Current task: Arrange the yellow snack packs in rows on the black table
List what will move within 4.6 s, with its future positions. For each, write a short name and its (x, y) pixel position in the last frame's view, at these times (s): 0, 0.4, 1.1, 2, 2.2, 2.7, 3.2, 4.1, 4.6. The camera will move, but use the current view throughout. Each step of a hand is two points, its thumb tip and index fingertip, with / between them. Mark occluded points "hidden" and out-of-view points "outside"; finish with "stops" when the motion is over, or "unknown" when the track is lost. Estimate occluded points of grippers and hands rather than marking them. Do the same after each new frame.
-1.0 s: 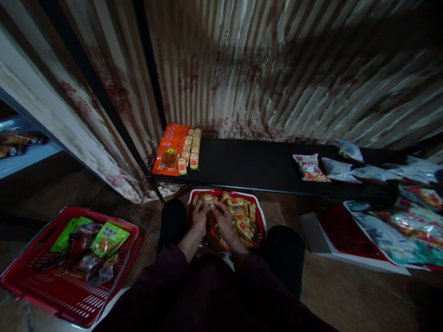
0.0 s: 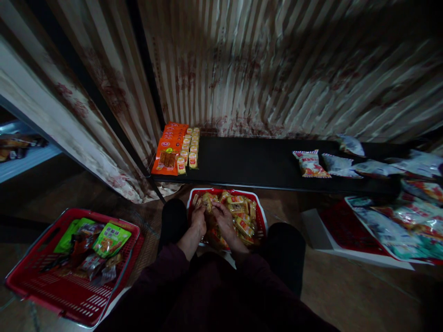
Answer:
small yellow snack pack: (208, 205) (209, 206) (209, 204) (208, 198) (208, 195) (203, 186) (201, 179) (195, 167) (194, 166)
left hand: (206, 204)/(205, 200) (207, 205)/(206, 203) (208, 206)/(207, 204) (205, 205)/(205, 200) (203, 202)/(204, 196) (197, 195)/(199, 186) (194, 190)/(196, 183) (190, 180)/(192, 170) (190, 178)/(193, 170)
right hand: (213, 207)/(211, 204) (215, 208)/(214, 204) (216, 209)/(214, 205) (212, 204)/(211, 201) (210, 201)/(209, 197) (206, 190)/(204, 186) (203, 183)/(202, 179) (197, 172)/(196, 168) (196, 171)/(196, 168)

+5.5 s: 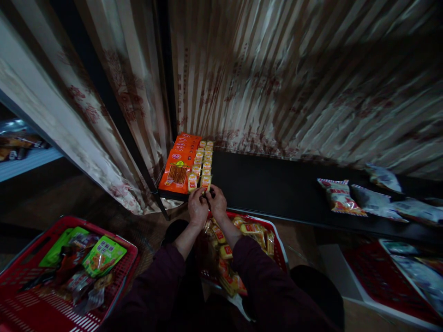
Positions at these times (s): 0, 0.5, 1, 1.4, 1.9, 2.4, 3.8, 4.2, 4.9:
left hand: (202, 199)/(205, 189) (201, 199)/(205, 189) (201, 201)/(205, 190) (207, 215)/(213, 207) (214, 242)/(214, 229) (214, 248)/(216, 235) (222, 247)/(225, 233) (227, 242)/(227, 229) (222, 241)/(223, 225)
right hand: (208, 192)/(208, 186) (208, 192)/(208, 186) (208, 192)/(210, 185) (218, 200)/(215, 194) (216, 233)/(210, 227) (217, 245)/(210, 237) (235, 238)/(232, 227) (235, 233)/(234, 225) (234, 229)/(232, 222)

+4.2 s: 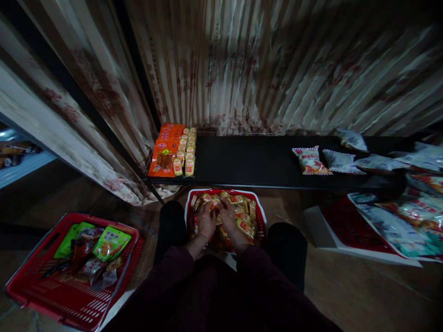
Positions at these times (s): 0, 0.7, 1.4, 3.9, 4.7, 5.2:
right hand: (219, 203)/(219, 198) (216, 199)/(216, 195) (217, 199)/(217, 194) (214, 204)/(212, 199) stops

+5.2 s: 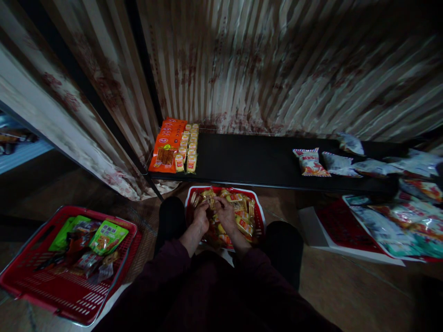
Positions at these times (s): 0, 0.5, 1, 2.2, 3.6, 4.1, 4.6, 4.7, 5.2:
small yellow snack pack: (211, 200) (212, 198) (213, 200) (220, 192) (215, 153) (213, 145) (212, 140) (212, 139) (211, 136)
left hand: (210, 203)/(208, 202) (209, 203)/(208, 200) (214, 204)/(211, 201) (214, 203)/(216, 195) (211, 163)/(213, 157) (211, 154)/(212, 149) (212, 148)/(212, 144) (211, 147)/(211, 143) (211, 142)/(211, 140)
right hand: (217, 201)/(213, 198) (217, 200)/(216, 198) (219, 202)/(217, 197) (222, 197)/(222, 193) (217, 159)/(218, 155) (215, 151)/(216, 148) (213, 145)/(215, 143) (213, 145)/(214, 143) (212, 142)/(213, 140)

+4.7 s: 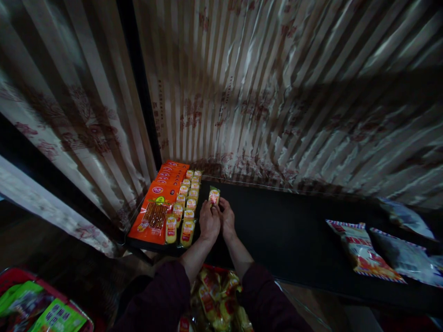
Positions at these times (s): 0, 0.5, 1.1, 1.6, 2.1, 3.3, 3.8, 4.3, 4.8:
small yellow snack pack: (214, 196) (213, 190) (211, 184) (209, 180) (207, 178) stops
left hand: (213, 208)/(213, 201) (213, 199)/(213, 195) (213, 191)/(213, 187) (211, 188)/(213, 185) (212, 187)/(214, 185) (221, 187)/(222, 184) (216, 202)/(220, 199) (215, 219)/(217, 214) (214, 233)/(215, 228)
right hand: (215, 203)/(217, 199) (214, 197)/(216, 193) (213, 192)/(215, 188) (211, 188)/(213, 185) unknown

